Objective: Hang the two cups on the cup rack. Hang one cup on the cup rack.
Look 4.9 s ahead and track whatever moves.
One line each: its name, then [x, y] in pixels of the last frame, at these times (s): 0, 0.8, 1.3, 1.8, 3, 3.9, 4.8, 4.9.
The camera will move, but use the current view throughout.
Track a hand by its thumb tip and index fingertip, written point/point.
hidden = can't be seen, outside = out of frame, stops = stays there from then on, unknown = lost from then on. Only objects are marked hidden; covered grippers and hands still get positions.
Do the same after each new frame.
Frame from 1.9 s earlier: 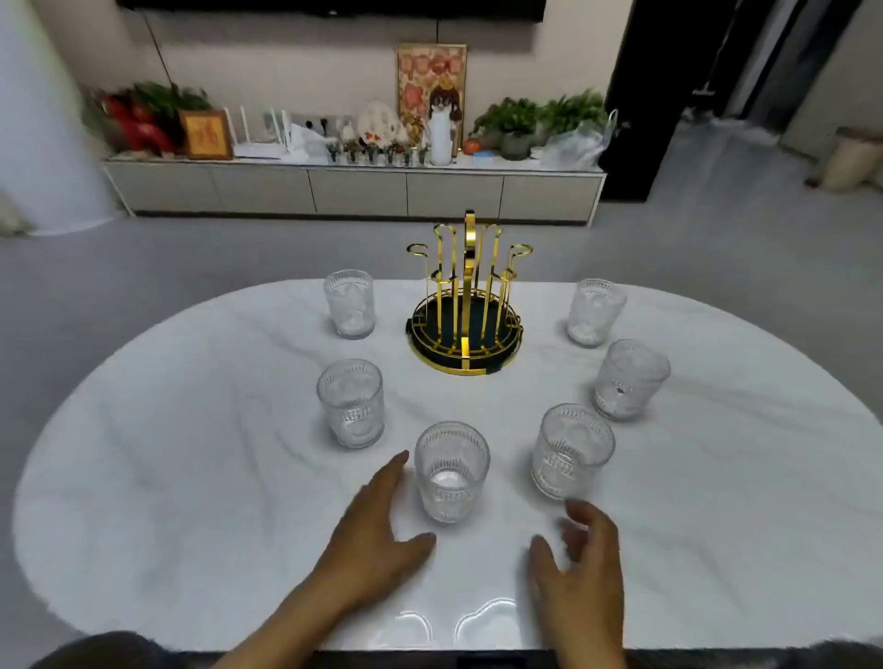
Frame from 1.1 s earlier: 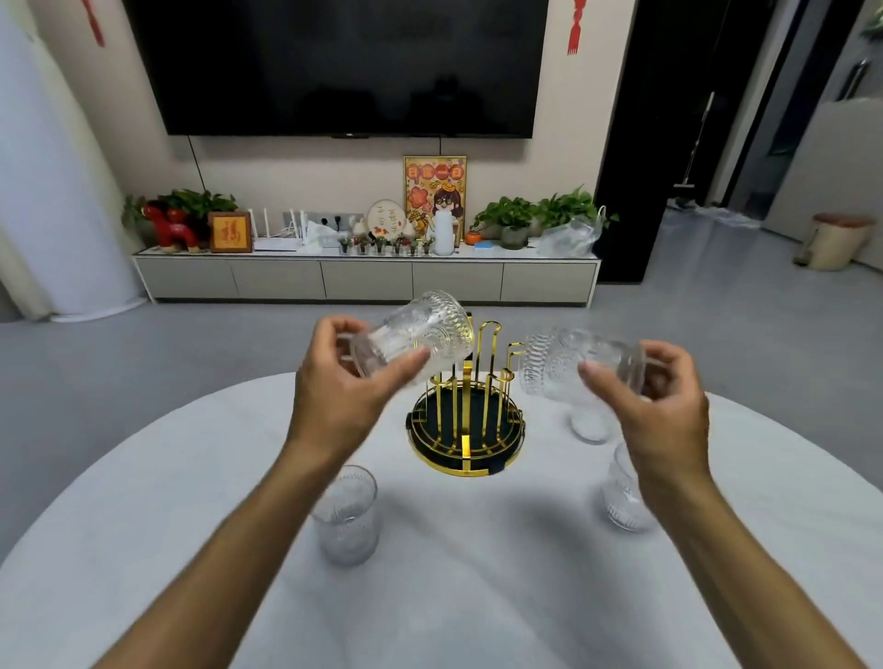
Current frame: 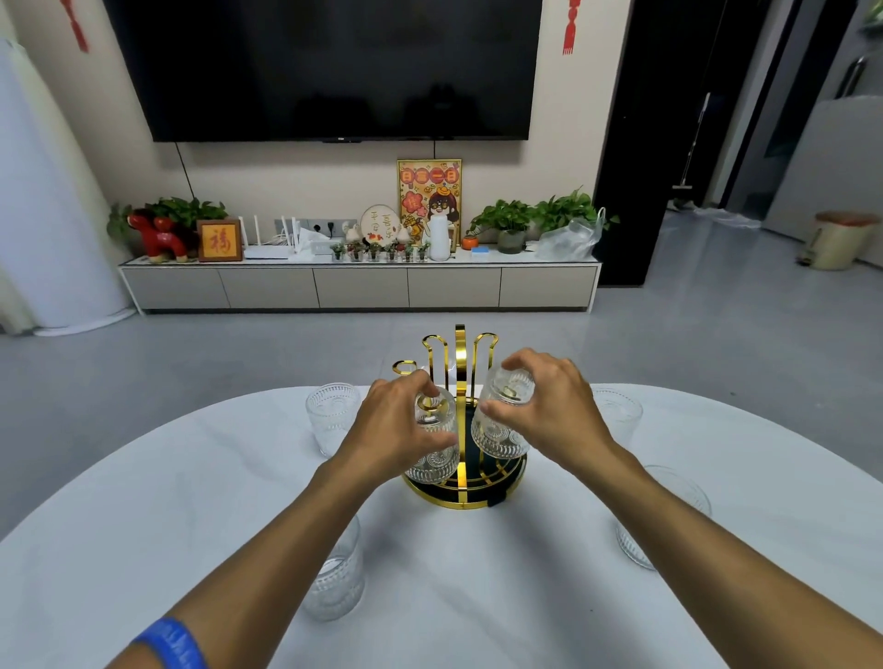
clear ribbed glass cup: [502, 411] [500, 432] stops
clear ribbed glass cup: [660, 517] [660, 517] [633, 522] [558, 404] [527, 388] stops
clear ribbed glass cup: [331, 568] [331, 568] [331, 568] [331, 568] [331, 568] [297, 572] [382, 354] [389, 369]
left hand: [460, 437]/[436, 397] [558, 515]/[557, 462] [669, 581]/[628, 459] [578, 482]/[562, 366] [463, 344]/[465, 318] [273, 532]/[292, 561] [409, 358]/[379, 313] [415, 373]/[390, 324]
right hand: [482, 404]/[500, 369] [627, 511]/[690, 459] [612, 509]/[640, 419] [585, 381]/[532, 409] [517, 391]/[509, 353] [262, 574]/[310, 474] [459, 352]/[462, 342] [460, 355]/[463, 344]

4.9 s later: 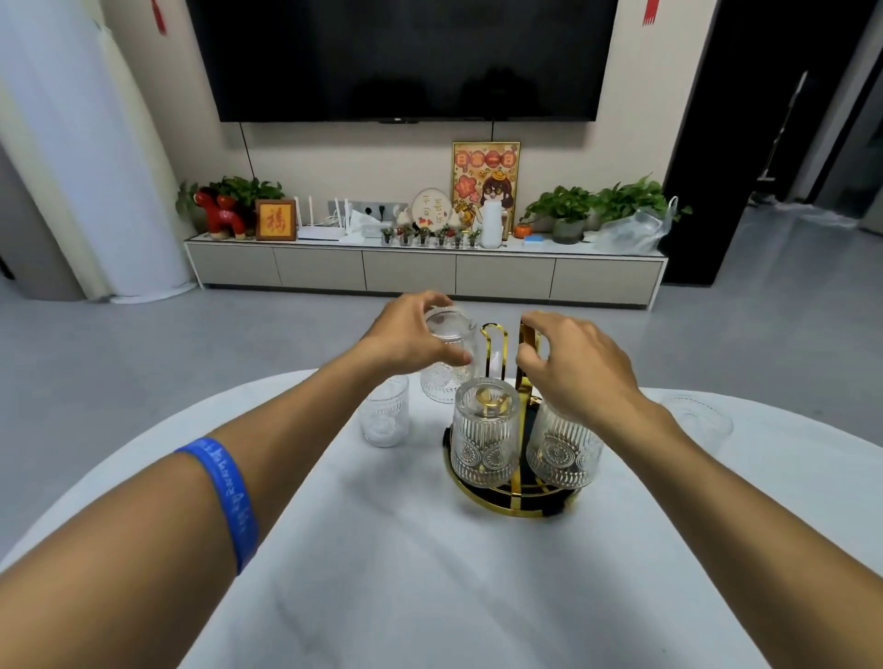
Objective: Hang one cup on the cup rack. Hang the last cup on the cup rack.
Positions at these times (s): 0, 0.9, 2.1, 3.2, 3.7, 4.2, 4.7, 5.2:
clear ribbed glass cup: [448, 355] [453, 390] stops
clear ribbed glass cup: [384, 410] [384, 410] [649, 284] [553, 357] [556, 344] stops
clear ribbed glass cup: [693, 429] [693, 429] [693, 429] [693, 429] [693, 429] [689, 447] [573, 324] [447, 335]
left hand: [474, 361]/[448, 306] [408, 405]/[367, 354] [541, 324]/[539, 294] [544, 344]/[539, 319] [569, 360]/[550, 306] [526, 354]/[519, 326] [516, 311]/[517, 317] [414, 312]/[398, 315]
right hand: [528, 345]/[530, 333] [540, 389]/[537, 354] [663, 232]/[684, 248] [536, 354]/[549, 322] [696, 429]/[713, 395] [723, 454]/[728, 461] [633, 353]/[640, 354] [534, 401]/[558, 362]

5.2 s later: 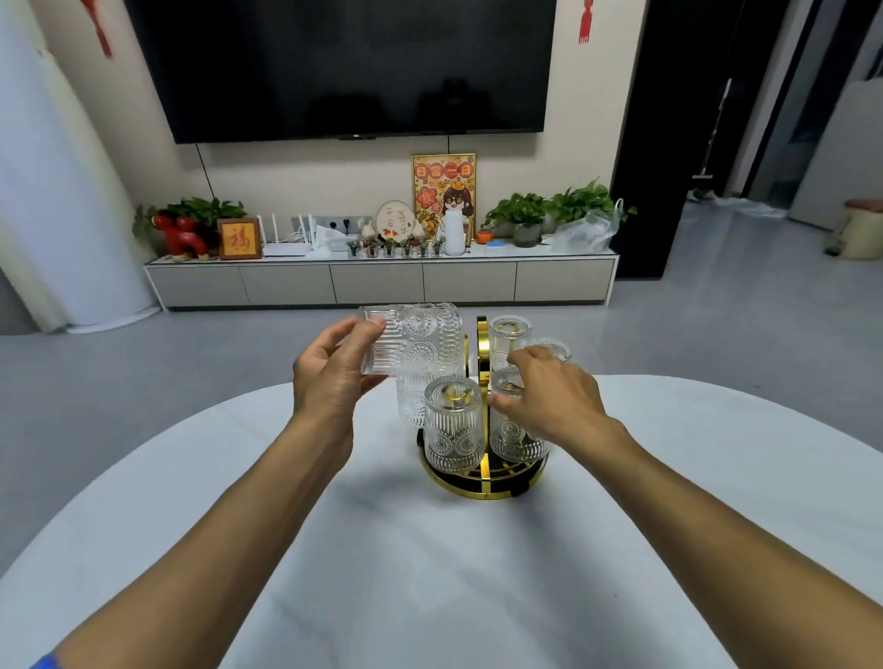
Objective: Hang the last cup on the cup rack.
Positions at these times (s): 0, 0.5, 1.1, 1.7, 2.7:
clear ribbed glass cup: [411, 339] [400, 333] [397, 324] [417, 295] [456, 343]
left hand: [380, 321]/[367, 324] [372, 311]/[352, 311] [378, 298]/[352, 293] [424, 271]/[386, 253] [462, 339]/[451, 310]
right hand: [491, 391]/[511, 356] [516, 417]/[525, 396] [512, 355]/[508, 351] [520, 340]/[524, 335] [472, 357]/[473, 374]

